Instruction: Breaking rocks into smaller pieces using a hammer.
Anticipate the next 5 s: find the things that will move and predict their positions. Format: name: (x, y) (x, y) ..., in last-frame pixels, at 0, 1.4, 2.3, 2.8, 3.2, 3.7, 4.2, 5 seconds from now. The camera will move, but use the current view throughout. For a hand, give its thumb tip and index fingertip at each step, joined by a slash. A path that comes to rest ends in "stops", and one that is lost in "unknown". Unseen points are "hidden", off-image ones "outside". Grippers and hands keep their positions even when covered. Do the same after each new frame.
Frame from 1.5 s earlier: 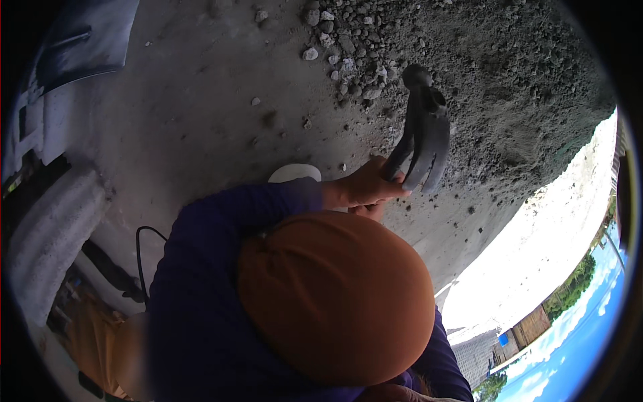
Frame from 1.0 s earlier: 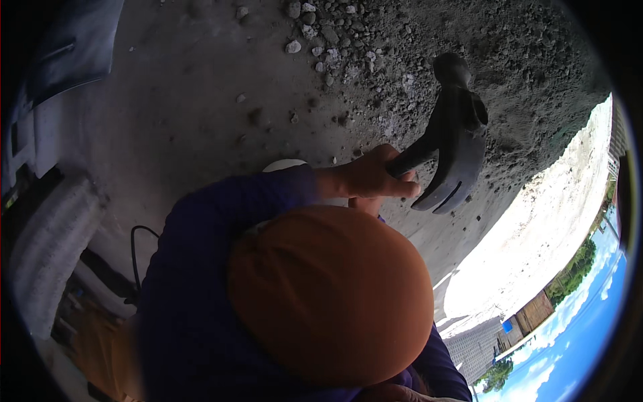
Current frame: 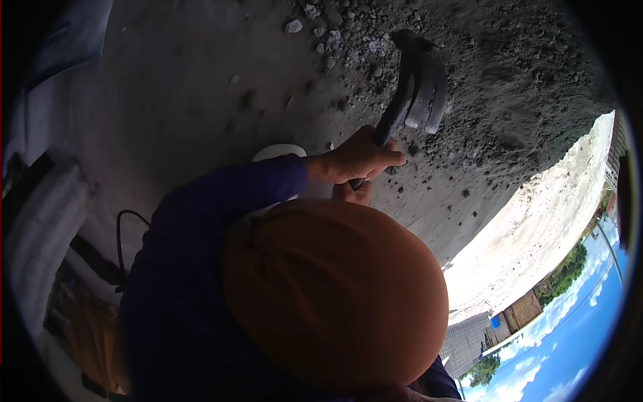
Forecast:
claw hammer: (399, 106) (381, 87) (340, 74) (321, 64) (334, 61) (382, 48) (377, 47) (352, 30)
left hand: (402, 162)/(376, 161) (400, 136)/(377, 141) (368, 105)/(344, 119) (349, 79)/(329, 97) (370, 97)/(345, 109) (398, 88)/(370, 101) (395, 99)/(360, 104) (385, 65)/(357, 79)
right hand: (345, 166)/(340, 175) (346, 142)/(348, 137) (326, 156)/(329, 164) (322, 136)/(326, 150) (333, 128)/(336, 132) (333, 107)/(334, 111) (329, 120)/(332, 119) (333, 108)/(336, 116)

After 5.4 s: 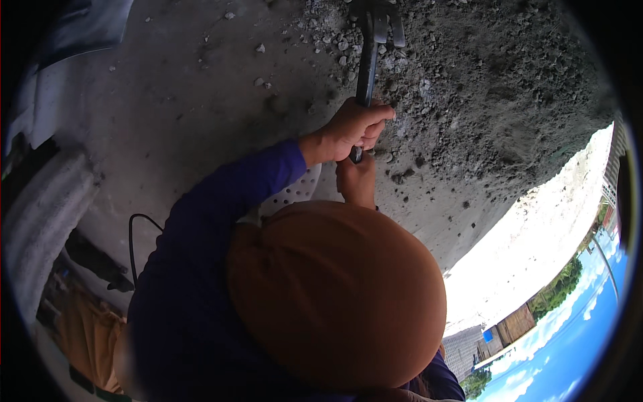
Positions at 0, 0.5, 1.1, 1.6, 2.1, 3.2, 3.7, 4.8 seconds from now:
claw hammer: (368, 72) (379, 56) (364, 54) (357, 48) (405, 49) (478, 70) (404, 61) (360, 57)
left hand: (395, 113)/(372, 120) (403, 86)/(378, 94) (392, 81)/(370, 91) (384, 74)/(364, 85) (419, 87)/(393, 95) (442, 123)/(419, 122) (416, 110)/(390, 114) (387, 95)/(360, 103)
right hand: (342, 148)/(343, 161) (352, 130)/(354, 150) (342, 129)/(342, 146) (338, 124)/(344, 138) (357, 111)/(359, 113) (356, 110)/(362, 110) (348, 124)/(347, 129) (336, 132)/(335, 143)

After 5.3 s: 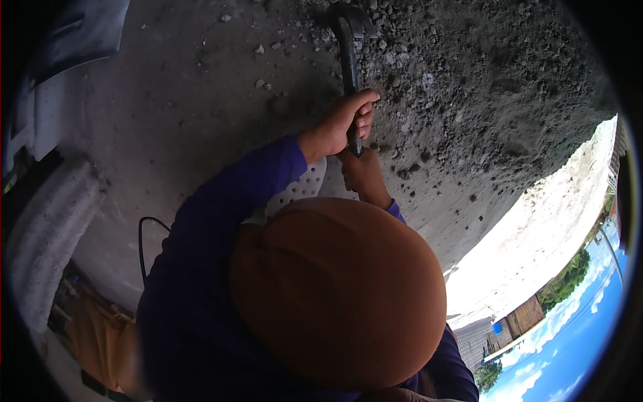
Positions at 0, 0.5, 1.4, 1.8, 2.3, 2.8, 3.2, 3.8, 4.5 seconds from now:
claw hammer: (350, 72) (341, 72) (353, 68) (359, 78) (365, 76) (374, 74) (369, 68) (367, 61) (349, 17)
left hand: (373, 94)/(361, 106) (355, 78)/(346, 92) (378, 131)/(359, 127) (384, 135)/(365, 131) (387, 128)/(369, 128) (402, 142)/(381, 134) (398, 145)/(374, 141) (402, 143)/(378, 137) (400, 104)/(370, 106)
right hand: (340, 147)/(346, 168) (344, 136)/(328, 141) (346, 157)/(347, 140) (350, 155)/(358, 136) (352, 152)/(357, 132) (355, 153)/(363, 135) (350, 162)/(360, 140) (346, 159)/(363, 138) (344, 135)/(351, 108)

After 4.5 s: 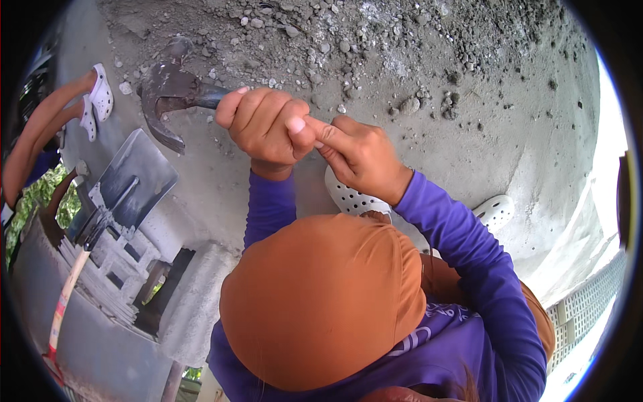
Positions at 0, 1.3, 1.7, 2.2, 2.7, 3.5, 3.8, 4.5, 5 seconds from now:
claw hammer: (209, 96) (268, 85) (227, 95) (208, 92) (246, 59) (228, 69) (264, 38) (257, 42) (270, 45)
left hand: (298, 101)/(304, 112) (319, 98)/(318, 113) (313, 117)/(316, 119) (287, 97)/(298, 110) (298, 63)/(300, 80) (296, 77)/(299, 96) (321, 54)/(320, 70) (311, 52)/(313, 66) (323, 57)/(322, 72)
right hand: (321, 145)/(305, 121) (333, 144)/(326, 123) (326, 154)/(311, 131) (317, 142)/(299, 118) (316, 109)/(309, 91) (321, 130)/(307, 106) (334, 102)/(328, 91) (328, 103)/(321, 84) (338, 105)/(331, 89)

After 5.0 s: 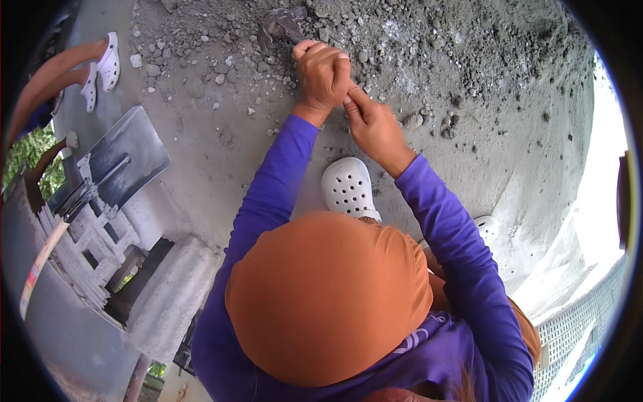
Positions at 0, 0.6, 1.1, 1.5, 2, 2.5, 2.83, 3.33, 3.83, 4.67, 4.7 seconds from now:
claw hammer: (294, 36) (298, 29) (302, 31) (227, 67) (211, 58) (269, 39) (311, 30) (282, 79) (309, 70) (329, 61) (330, 62)
left hand: (344, 56)/(339, 70) (351, 49)/(344, 65) (360, 51)/(351, 67) (337, 85)/(340, 87) (321, 81)/(328, 83) (335, 60)/(341, 80) (365, 55)/(366, 69) (354, 122)/(355, 123) (371, 109)/(366, 122) (380, 94)/(371, 106) (380, 93)/(372, 105)
right hand: (348, 103)/(343, 88) (353, 92)/(348, 78) (356, 98)/(350, 79) (352, 126)/(336, 98) (347, 127)/(330, 98) (354, 105)/(344, 79) (370, 93)/(361, 69) (359, 155)/(351, 129) (369, 153)/(363, 127) (369, 143)/(361, 120) (369, 138)/(363, 116)

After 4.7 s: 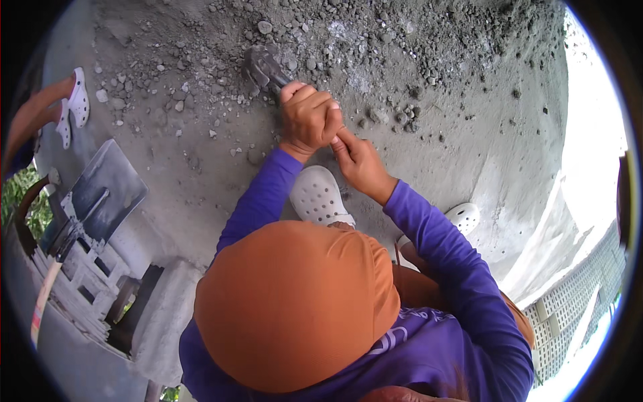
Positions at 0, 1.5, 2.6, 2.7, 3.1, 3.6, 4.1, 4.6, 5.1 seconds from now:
claw hammer: (278, 79) (343, 48) (311, 65) (303, 56) (285, 70) (264, 87) (263, 79) (273, 38) (257, 37)
left hand: (331, 104)/(325, 116) (404, 128)/(371, 133) (377, 102)/(360, 114) (369, 103)/(350, 114) (345, 93)/(334, 102) (330, 104)/(317, 118) (325, 118)/(311, 127) (342, 98)/(315, 108) (336, 98)/(308, 106)
right hand: (327, 149)/(319, 128) (385, 151)/(370, 156) (370, 129)/(363, 136) (365, 132)/(357, 133) (343, 119)/(338, 124) (337, 135)/(332, 141) (340, 128)/(328, 134) (332, 122)/(322, 130) (329, 126)/(322, 126)

